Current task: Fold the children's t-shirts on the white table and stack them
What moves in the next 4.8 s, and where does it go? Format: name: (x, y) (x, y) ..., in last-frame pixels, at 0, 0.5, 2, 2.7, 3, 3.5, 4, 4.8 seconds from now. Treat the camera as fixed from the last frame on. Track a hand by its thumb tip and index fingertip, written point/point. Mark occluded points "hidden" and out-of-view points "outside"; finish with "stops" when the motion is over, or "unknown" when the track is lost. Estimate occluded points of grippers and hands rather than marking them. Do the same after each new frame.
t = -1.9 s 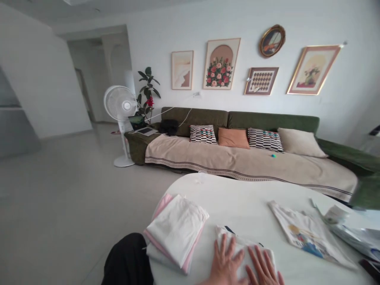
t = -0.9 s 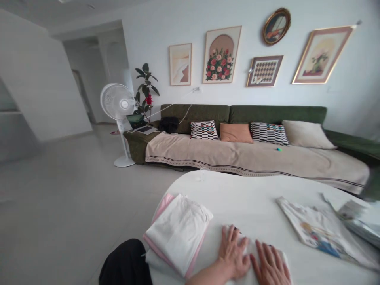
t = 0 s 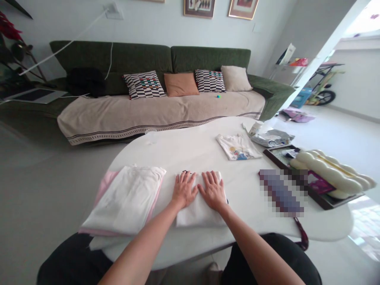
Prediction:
white number 7 jersey with navy collar: (200, 199) (200, 199) (206, 210) (203, 222) (211, 203) (211, 207) (213, 239) (256, 152)
left hand: (196, 187)/(196, 174) (196, 187)/(194, 173) (180, 190)/(181, 182) (174, 204)/(179, 193) (169, 201)/(166, 194) (196, 214)/(192, 211) (197, 246)/(201, 236) (245, 154)/(239, 144)
right hand: (200, 186)/(203, 174) (200, 186)/(204, 174) (188, 223)/(194, 206) (203, 215)/(197, 192) (236, 195)/(231, 196) (231, 218)/(232, 216) (240, 233)/(235, 231) (278, 146)/(275, 140)

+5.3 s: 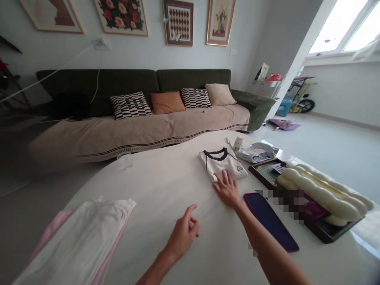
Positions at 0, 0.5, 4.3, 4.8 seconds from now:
white t-shirt with pink print: (80, 241) (80, 241) (34, 185) (98, 175)
left hand: (200, 224)/(197, 209) outside unknown
right hand: (216, 181)/(217, 171) (173, 284)/(173, 261) (36, 108)/(65, 117) unknown

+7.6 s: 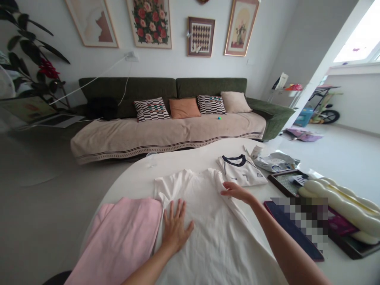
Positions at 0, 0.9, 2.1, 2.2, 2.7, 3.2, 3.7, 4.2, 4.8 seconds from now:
white t-shirt with pink print: (211, 230) (209, 229) (215, 223) (215, 222) (209, 226) (209, 226) (210, 227) (208, 226) (210, 232)
pink t-shirt pile: (121, 239) (121, 239) (121, 239) (121, 239) (121, 239) (121, 239) (115, 244) (109, 226) (108, 227)
right hand: (222, 193)/(222, 190) (220, 188)/(215, 191) (254, 172)/(252, 170) (254, 173)/(253, 171) (206, 182)/(212, 174) (212, 231)/(219, 214) (281, 271)/(284, 263) (277, 265)/(279, 264) outside/(288, 274)

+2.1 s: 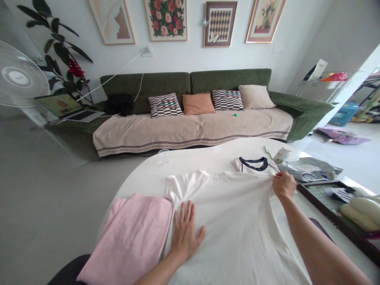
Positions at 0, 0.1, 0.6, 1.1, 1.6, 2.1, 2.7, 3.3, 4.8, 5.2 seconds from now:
white t-shirt with pink print: (229, 230) (229, 229) (222, 233) (222, 233) (222, 233) (220, 232) (223, 240) (221, 241) (233, 261) (244, 178)
pink t-shirt pile: (131, 238) (131, 238) (131, 238) (131, 238) (125, 242) (121, 221) stops
left hand: (204, 228)/(194, 205) (204, 227)/(193, 206) (204, 228)/(194, 205) (204, 229)/(195, 206) (181, 249)/(183, 225) (142, 223)/(140, 208) outside outside (125, 119)/(131, 110) (122, 215)/(136, 208)
right hand: (279, 179)/(277, 176) (279, 180)/(277, 178) (220, 185)/(227, 177) (227, 242)/(235, 224) outside outside outside outside unknown

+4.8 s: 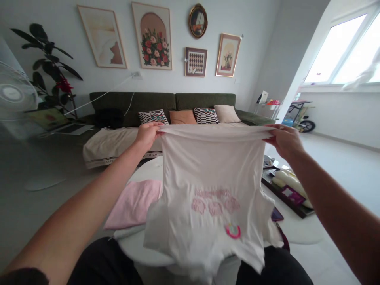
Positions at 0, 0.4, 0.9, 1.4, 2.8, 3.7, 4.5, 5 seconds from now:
white t-shirt with pink print: (211, 198) (213, 157) (207, 196) stops
left hand: (160, 127)/(162, 123) (163, 164)/(167, 164) (175, 226)/(177, 226) stops

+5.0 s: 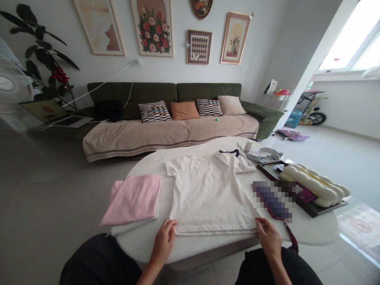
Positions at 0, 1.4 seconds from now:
white t-shirt with pink print: (210, 194) (210, 209)
left hand: (174, 227)/(179, 225) (178, 276)/(187, 266)
right hand: (257, 222)/(257, 221) (264, 227)/(262, 221)

